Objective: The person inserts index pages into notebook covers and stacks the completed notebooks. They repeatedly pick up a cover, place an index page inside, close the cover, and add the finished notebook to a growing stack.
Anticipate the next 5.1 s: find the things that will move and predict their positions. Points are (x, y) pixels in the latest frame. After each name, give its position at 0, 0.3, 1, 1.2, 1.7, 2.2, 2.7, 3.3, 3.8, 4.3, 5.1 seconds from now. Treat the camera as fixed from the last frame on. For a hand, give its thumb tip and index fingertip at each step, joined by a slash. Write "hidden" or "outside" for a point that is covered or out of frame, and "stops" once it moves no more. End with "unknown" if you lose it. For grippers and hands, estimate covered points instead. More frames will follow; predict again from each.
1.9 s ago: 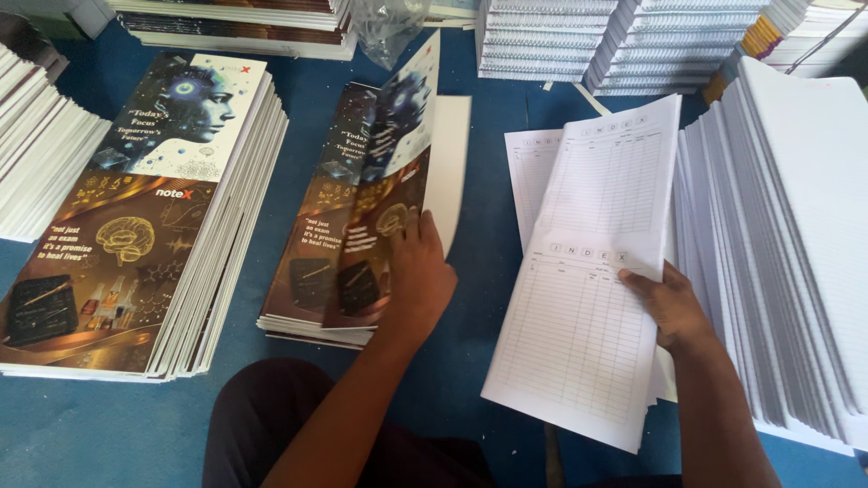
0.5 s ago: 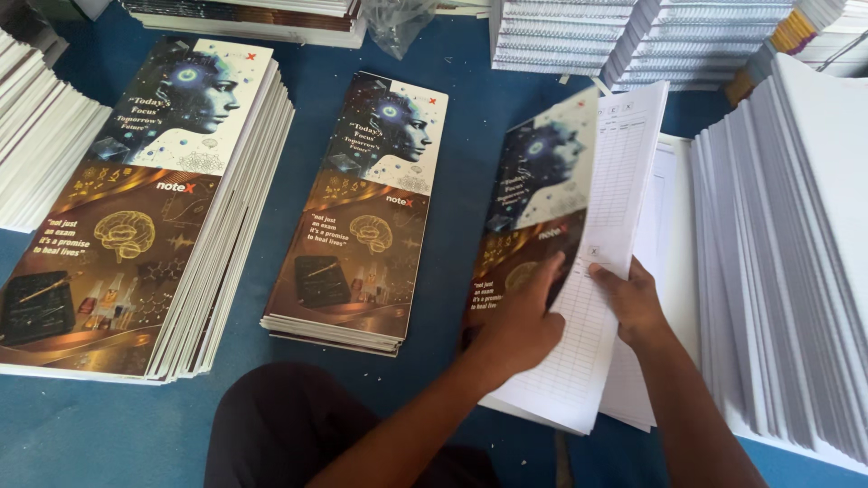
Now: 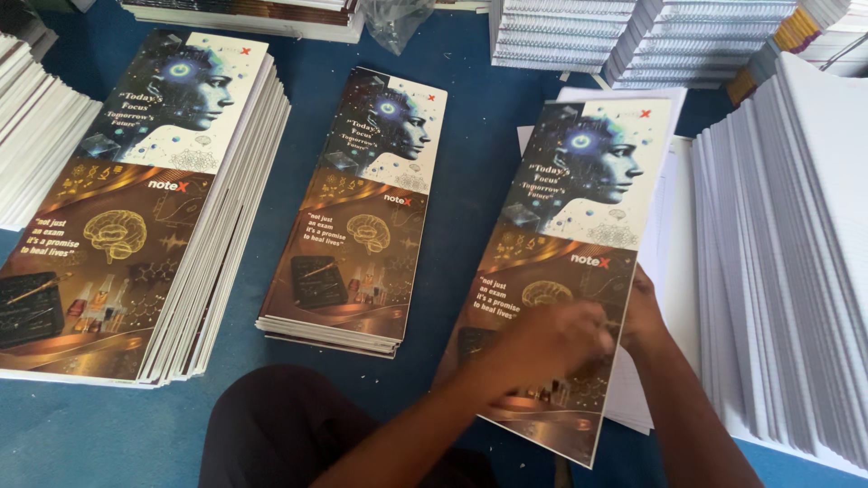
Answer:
printed noteX notebook cover: (559, 258) (568, 248) (567, 230) (571, 227) (573, 224) (573, 222) (576, 222) (574, 222) (561, 234) (548, 240) (558, 272)
page bundle with index sheet: (637, 94) (651, 52) hidden hidden hidden hidden hidden hidden hidden hidden hidden
left hand: (594, 339)/(591, 306) (485, 229)/(470, 202) (482, 226)/(478, 197) (484, 225)/(480, 197) (484, 222)/(479, 194) (486, 222)/(481, 195) (487, 221)/(481, 195) (490, 224)/(486, 194) (488, 234)/(481, 201) (484, 234)/(478, 202) (501, 308)/(494, 270)
right hand: (603, 270)/(600, 256) (617, 262)/(613, 250) (605, 280)/(602, 263) (609, 279)/(606, 263) (606, 286)/(616, 261) (604, 279)/(605, 260) (613, 287)/(635, 263) (615, 275)/(608, 260) (598, 311)/(605, 265) (622, 252)/(594, 254) (600, 285)/(600, 283)

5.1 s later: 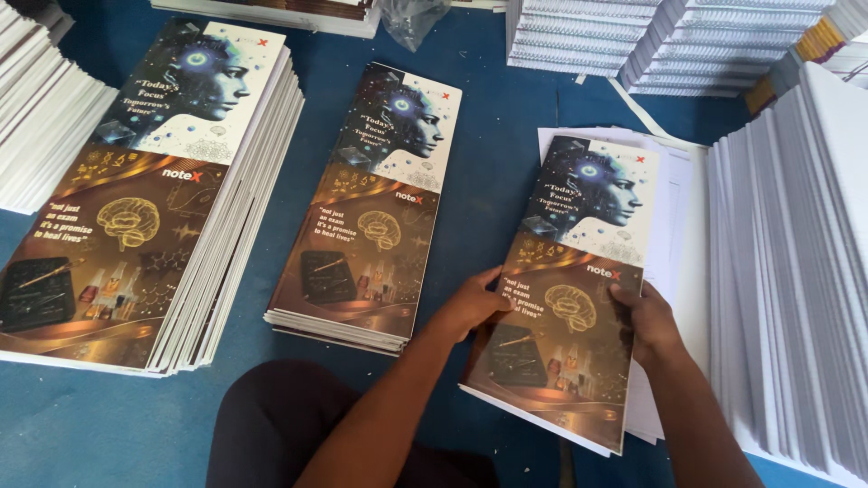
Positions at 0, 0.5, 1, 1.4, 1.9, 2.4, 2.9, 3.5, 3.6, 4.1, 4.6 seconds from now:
printed noteX notebook cover: (571, 271) (573, 251) (477, 172) (294, 141) (183, 165) (200, 177) (198, 180) (184, 171) (167, 167) stops
left hand: (513, 306)/(506, 267) (505, 280)/(498, 241) (377, 194)/(390, 167) (140, 179)/(144, 133) (16, 221)/(20, 179) (50, 227)/(46, 224) (64, 233)/(59, 226) (76, 200)/(42, 144) (104, 174)/(90, 146) (390, 200)/(385, 210) (543, 303)/(541, 292)
right hand: (613, 286)/(613, 284) (615, 270)/(614, 270) (517, 198)/(511, 184) (294, 180)/(299, 156) (171, 199)/(179, 178) (176, 214)/(204, 207) (171, 215)/(215, 189) (245, 216)/(284, 172) (290, 217)/(319, 172) (507, 292)/(522, 253) (619, 349)/(652, 322)

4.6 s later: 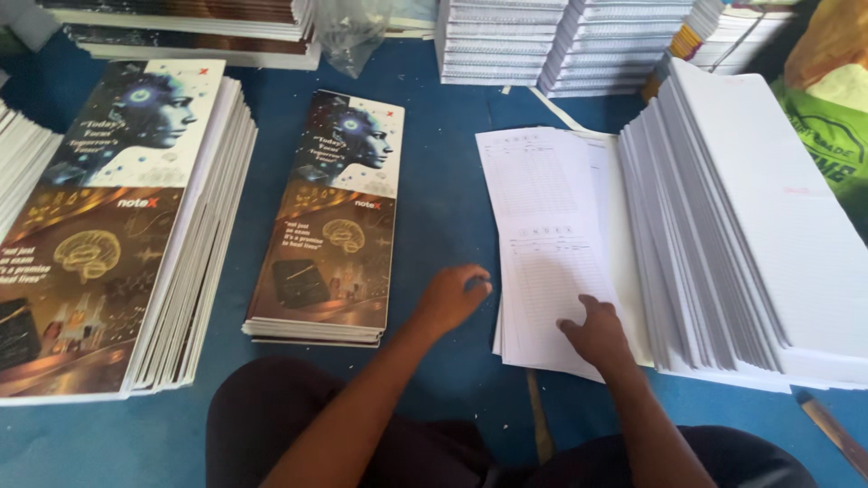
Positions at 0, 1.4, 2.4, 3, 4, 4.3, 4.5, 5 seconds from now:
folded white index sheet: (548, 237) (548, 237) (543, 241) (544, 244) (504, 246) (508, 247) stops
right hand: (560, 321)/(585, 293) (568, 336)/(613, 319) (561, 325)/(584, 310) (522, 307)/(543, 283) (520, 318)/(546, 290) (531, 306)/(553, 288) (583, 272)/(597, 254) (741, 263)/(769, 244)

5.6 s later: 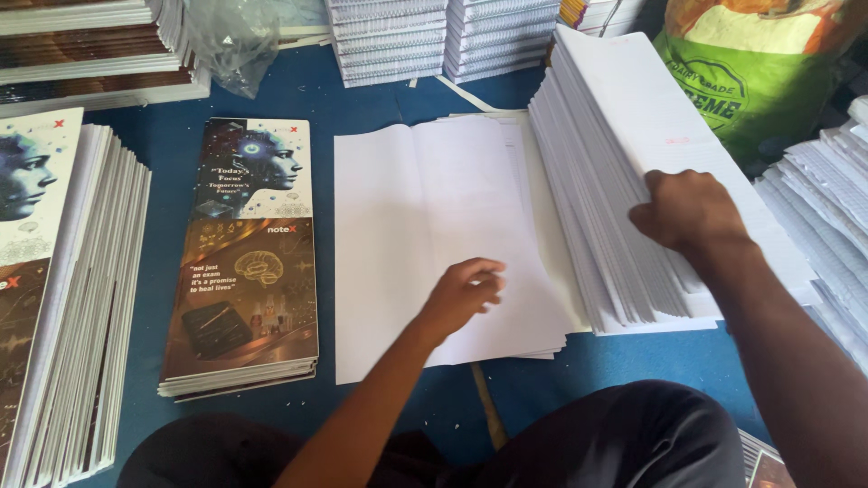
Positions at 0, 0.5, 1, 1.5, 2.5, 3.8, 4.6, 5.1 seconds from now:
folded white index sheet: (434, 241) (434, 241) (434, 241) (434, 241) (419, 244) (393, 248) (440, 231) (415, 228)
folded bundle of ruled pages: (662, 155) (657, 160) (643, 167) (612, 182) (512, 200) (455, 230) (482, 153) hidden
left hand: (498, 279)/(502, 270) (609, 235)/(615, 238) (621, 247)/(616, 235) (562, 264)/(560, 256) (383, 288)/(350, 280) (387, 268)/(386, 241) (375, 247)/(365, 238) (350, 229)/(348, 209)
right hand: (639, 214)/(657, 199) (625, 200)/(642, 188) (669, 194)/(709, 219) (648, 194)/(674, 216) (543, 199)/(541, 174) (486, 234)/(490, 217) (473, 240)/(476, 225) (449, 239)/(445, 225)

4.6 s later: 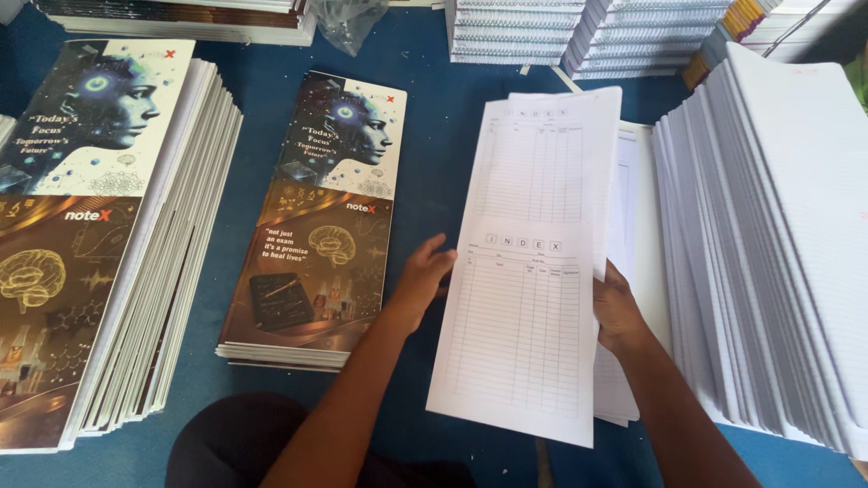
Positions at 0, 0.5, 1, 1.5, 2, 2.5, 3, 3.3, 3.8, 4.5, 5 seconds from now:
folded white index sheet: (529, 251) (504, 243) (502, 242) (501, 242) (496, 244) (495, 247) (499, 241) (519, 246) (509, 248) (538, 269) (538, 272)
left hand: (455, 254)/(443, 238) (435, 231)/(434, 207) (434, 232)/(432, 206) (435, 231)/(433, 206) (429, 224)/(440, 223) (442, 232)/(449, 230) (452, 226)/(460, 222) (461, 231)/(471, 225) (463, 229)/(469, 225) (484, 298)/(484, 296) (482, 309)/(481, 306)
right hand: (569, 271)/(572, 252) (545, 267)/(540, 248) (540, 270)/(534, 248) (546, 266)/(537, 253) (541, 280)/(535, 255) (542, 278)/(533, 261) (560, 251)/(536, 250) (584, 246)/(545, 248) (547, 263)/(560, 244) (571, 270)/(575, 275) (566, 284)/(571, 291)

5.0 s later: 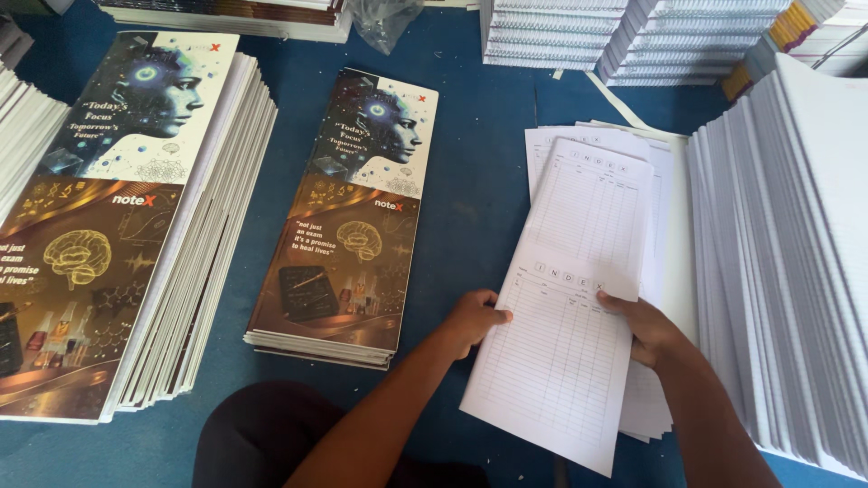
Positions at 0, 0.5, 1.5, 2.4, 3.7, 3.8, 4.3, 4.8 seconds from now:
folded white index sheet: (570, 279) (583, 267) (591, 272) (598, 269) (616, 261) (602, 262) (551, 440) hidden
printed noteX notebook cover: (358, 202) (358, 202) (360, 201) (386, 191) (505, 239) (504, 239) (547, 262) (556, 256)
left hand: (510, 313)/(507, 311) (514, 300)/(512, 293) (414, 266)/(411, 251) (435, 269)/(413, 200) (554, 317)/(533, 249) (561, 320)/(539, 251) (600, 375)/(595, 304) (482, 238)/(459, 210)
right hand: (597, 294)/(600, 301) (611, 280)/(624, 272) (621, 286)/(630, 280) (629, 282)/(634, 270) (644, 275)/(652, 260) (621, 273)/(628, 261) (585, 287)/(581, 270) (597, 277)/(594, 261)

